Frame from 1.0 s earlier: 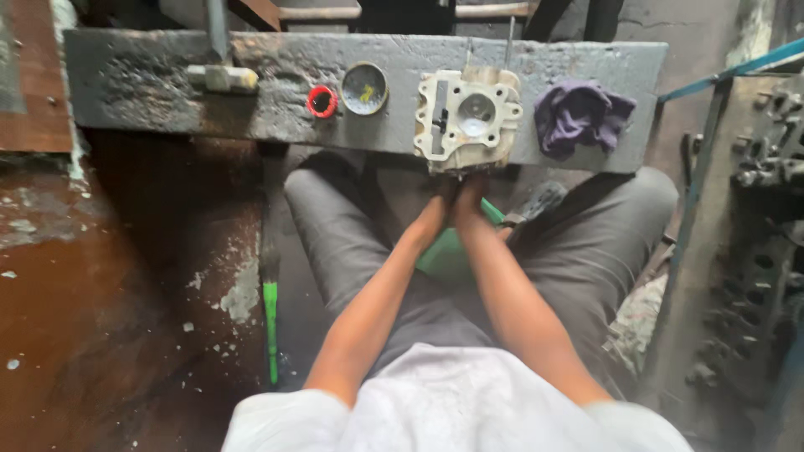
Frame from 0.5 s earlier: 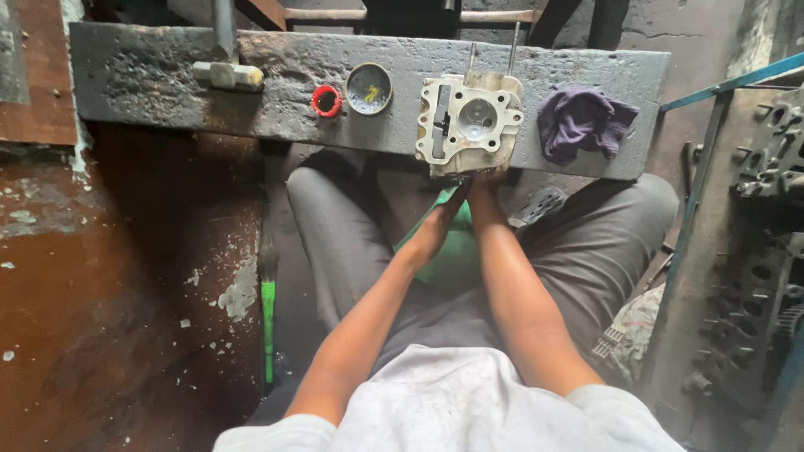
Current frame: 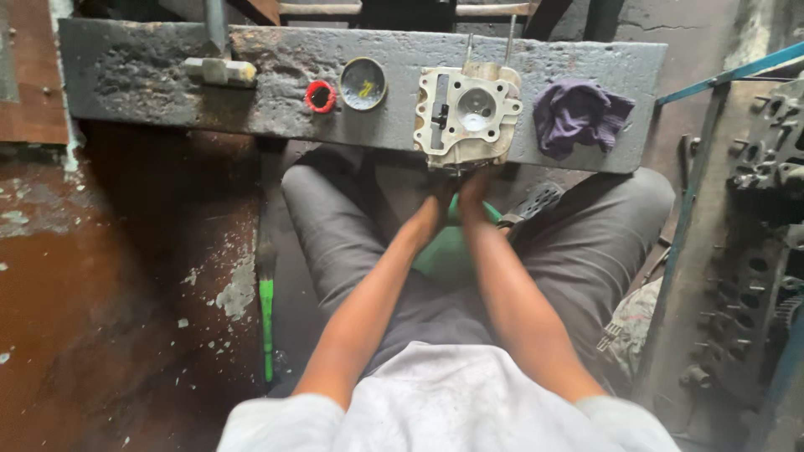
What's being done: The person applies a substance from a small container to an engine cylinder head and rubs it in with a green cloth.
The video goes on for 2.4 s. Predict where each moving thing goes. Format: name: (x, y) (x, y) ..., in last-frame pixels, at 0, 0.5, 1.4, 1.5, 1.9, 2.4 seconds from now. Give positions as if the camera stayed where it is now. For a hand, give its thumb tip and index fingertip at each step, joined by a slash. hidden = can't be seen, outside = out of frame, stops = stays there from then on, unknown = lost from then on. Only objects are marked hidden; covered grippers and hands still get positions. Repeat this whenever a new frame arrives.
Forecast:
flat gray metal file: hidden hidden hidden hidden (472, 201) (541, 197)
left hand: (450, 195)/(458, 180) (448, 176)/(456, 171) (459, 225)/(466, 215) (454, 220)/(457, 209) (451, 154)/(450, 158) (452, 160)/(449, 162)
right hand: (486, 159)/(470, 149) (478, 170)/(469, 163) (511, 148)/(501, 141) (504, 154)/(493, 150) (484, 209)/(482, 216) (566, 226)/(570, 221)

